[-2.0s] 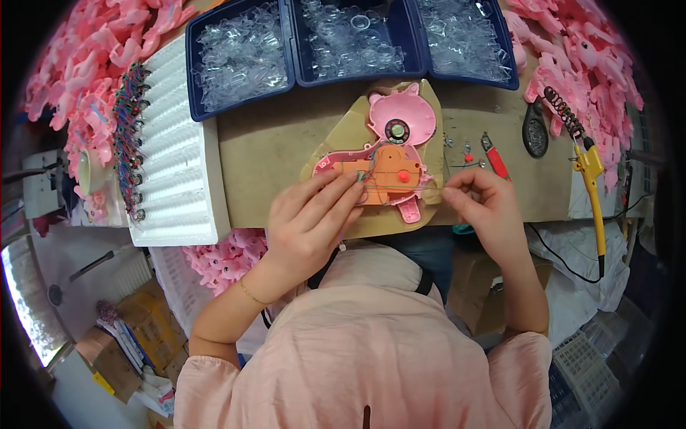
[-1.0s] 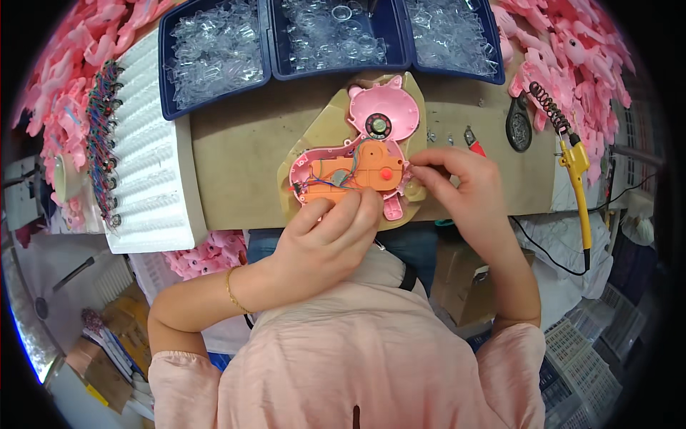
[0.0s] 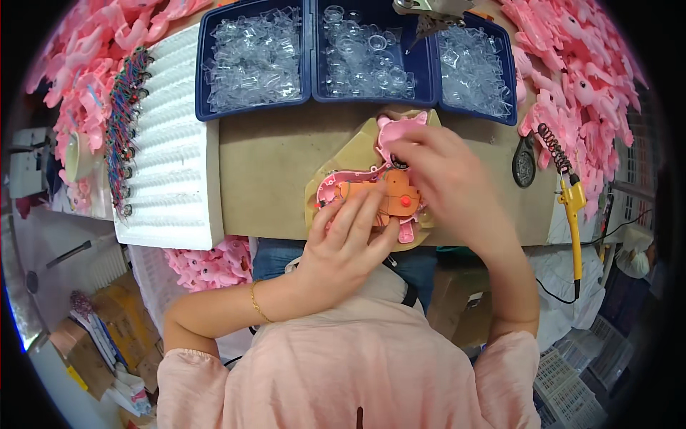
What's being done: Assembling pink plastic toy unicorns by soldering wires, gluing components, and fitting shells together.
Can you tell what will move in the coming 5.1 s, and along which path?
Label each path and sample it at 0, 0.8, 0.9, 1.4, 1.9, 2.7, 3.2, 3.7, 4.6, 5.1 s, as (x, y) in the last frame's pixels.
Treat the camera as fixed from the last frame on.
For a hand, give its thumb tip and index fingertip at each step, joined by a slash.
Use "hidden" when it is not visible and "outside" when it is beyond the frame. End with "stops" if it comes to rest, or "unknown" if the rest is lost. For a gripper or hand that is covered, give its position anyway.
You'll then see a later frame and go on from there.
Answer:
pink unicorn shell half with blue lever: hidden hidden hidden hidden hidden hidden hidden outside (322, 189) (300, 165)
pink unicorn shell piece: hidden hidden hidden hidden (118, 14) outside outside (572, 44) hidden hidden
clear plastic ring piece: hidden hidden hidden hidden hidden hidden (479, 111) (447, 212) (426, 211) (426, 211)
left hand: (373, 240)/(386, 218) (370, 242)/(384, 217) (373, 246)/(388, 218) (151, 24)/(138, 22) (158, 5)/(154, 6) outside (199, 3)/outside (127, 11)/outside (232, 232)/(334, 194) (278, 205)/(291, 161)
right hand: (416, 169)/(404, 153) (436, 121)/(422, 97) (425, 70)/(413, 51) (391, 64)/(391, 57) (402, 68)/(397, 62) (401, 72)/(400, 65) (470, 125)/(465, 97) (450, 228)/(452, 201) (406, 145)/(387, 135) (404, 256)/(387, 246)

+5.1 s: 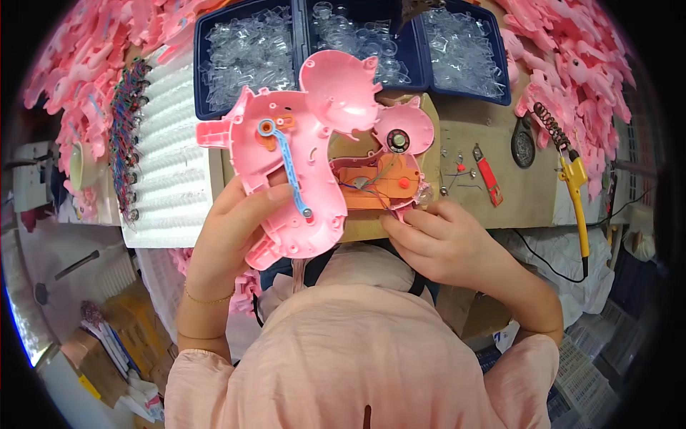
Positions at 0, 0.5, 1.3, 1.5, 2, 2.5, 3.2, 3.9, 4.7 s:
pink unicorn shell half with blue lever: (298, 156) (343, 160) (353, 168) (357, 168) (419, 181) (410, 167) (366, 170) (374, 178) (371, 177)
thin wires with LED: (377, 189) (383, 205) (362, 195) (365, 195) hidden hidden hidden hidden hidden
left hand: (278, 194)/(290, 153) (343, 198)/(333, 171) (363, 207)/(344, 179) (364, 210)/(351, 175) (375, 199)/(404, 164) (362, 214)/(367, 190) (360, 236)/(387, 208) (322, 217)/(324, 191) (327, 211)/(323, 183)
right hand: (407, 242)/(390, 233) (390, 221)/(388, 209) (375, 209)/(376, 196) (376, 203)/(382, 195) (407, 201)/(382, 148) (412, 190)/(380, 153) (385, 202)/(356, 144) (408, 219)/(364, 157) (401, 220)/(366, 155)

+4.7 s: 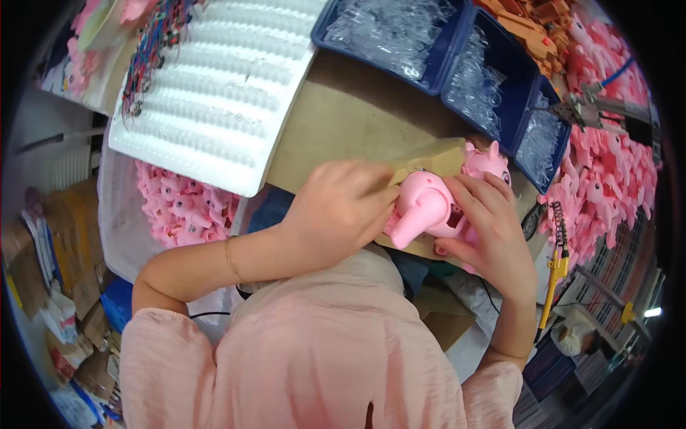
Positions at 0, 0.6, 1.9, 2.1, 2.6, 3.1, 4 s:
pink unicorn shell half with blue lever: (442, 201) (460, 200) (467, 197) (471, 197) (469, 196) (470, 199) (439, 186)
left hand: (387, 211)/(403, 185) (423, 238)/(470, 203) (442, 235)/(466, 198) (450, 234)/(469, 199) (459, 220)/(476, 180) (457, 224)/(480, 181) (435, 178)/(465, 152)
right hand: (445, 248)/(451, 182) (450, 253)/(438, 258) (559, 159)/(548, 169) (545, 156)/(528, 172) unknown

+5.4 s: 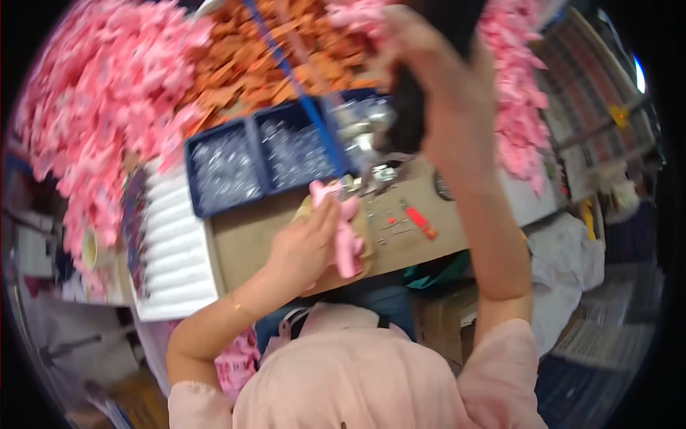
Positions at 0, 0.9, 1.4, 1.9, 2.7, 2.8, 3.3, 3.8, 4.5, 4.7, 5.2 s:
pink unicorn shell half with blue lever: (341, 224) (339, 230) (339, 230) (341, 260) (323, 245) stops
black hanging power screwdriver: (418, 80) (430, 104) (463, 204) (385, 59) (401, 91) (397, 110) (404, 126) (428, 92) (347, 155) (357, 105) (371, 187)
left hand: (331, 241)/(338, 202) (333, 248)/(332, 215) (329, 241)/(338, 208) (326, 243)/(328, 219) (246, 161)/(233, 166) (242, 161)/(232, 164) (292, 286)/(289, 271) (309, 308)/(311, 295) (326, 315)/(316, 318) (323, 319)/(312, 318) (329, 318)/(321, 320)
right hand: (378, 41)/(374, 34) (393, 83)/(383, 63) (536, 193)/(434, 200) (327, 107)/(347, 91) (354, 45)/(344, 22) (374, 39)/(337, 44) (349, 77)/(347, 98) outside (251, 105)/(257, 139) (247, 5)/(241, 44) (262, 146)/(233, 116)

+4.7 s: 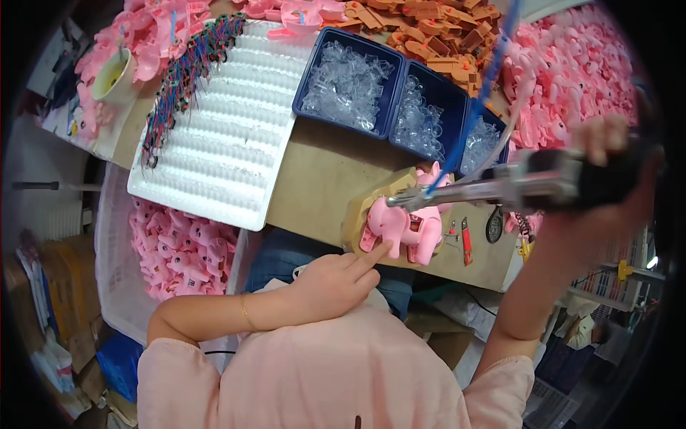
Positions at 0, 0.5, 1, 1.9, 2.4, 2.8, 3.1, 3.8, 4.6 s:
pink unicorn shell half: (409, 219) (409, 219) (409, 219) (410, 216) (406, 209) (411, 210) (391, 215) (366, 232) (374, 232)
pink unicorn shell half with blue lever: (408, 218) (408, 218) (408, 218) (416, 213) (412, 207) (418, 207) (404, 214) (372, 229) (378, 241)
black hanging power screwdriver: (584, 177) (577, 234) (600, 162) (536, 92) stops
clear plastic tail socket: hidden hidden (366, 254) hidden hidden hidden (389, 182) (338, 208) (335, 215)
small clear plastic insert: hidden hidden hidden hidden hidden hidden (475, 154) (393, 257) hidden
left hand: (360, 288)/(356, 284) (365, 289)/(361, 289) (373, 269)/(374, 257) (389, 236)/(407, 193) (379, 247)/(396, 217) (399, 236)/(425, 199) (400, 239)/(398, 198) (379, 279)/(370, 227) (368, 306)/(377, 247)
right hand: (652, 157)/(626, 134) (646, 237)/(627, 182) unknown

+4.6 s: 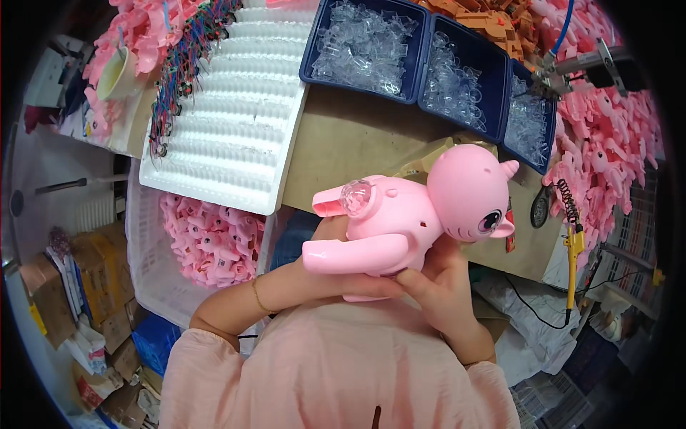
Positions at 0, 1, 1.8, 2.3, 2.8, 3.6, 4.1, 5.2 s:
pink unicorn shell half: (405, 214) (414, 232) hidden hidden hidden hidden hidden hidden
pink unicorn shell half: hidden hidden hidden hidden (534, 80) (432, 196) (474, 190) (474, 190)
orange gearbox: hidden hidden hidden hidden outside outside (408, 166) (453, 197)
left hand: (391, 301)/(406, 234) (371, 248)/(388, 207) (254, 256)/(257, 252) (398, 30)/(398, 22) (481, 12)/outside outside (383, 168)/(377, 134) (413, 217)/(448, 176)
right hand: (391, 276)/(411, 209) (460, 283)/(472, 170) (467, 222)/(470, 205) (552, 93)/(557, 101) (532, 79)/(532, 81) (447, 247)/(447, 230) (432, 231)/(447, 177) (473, 195)/(465, 194)

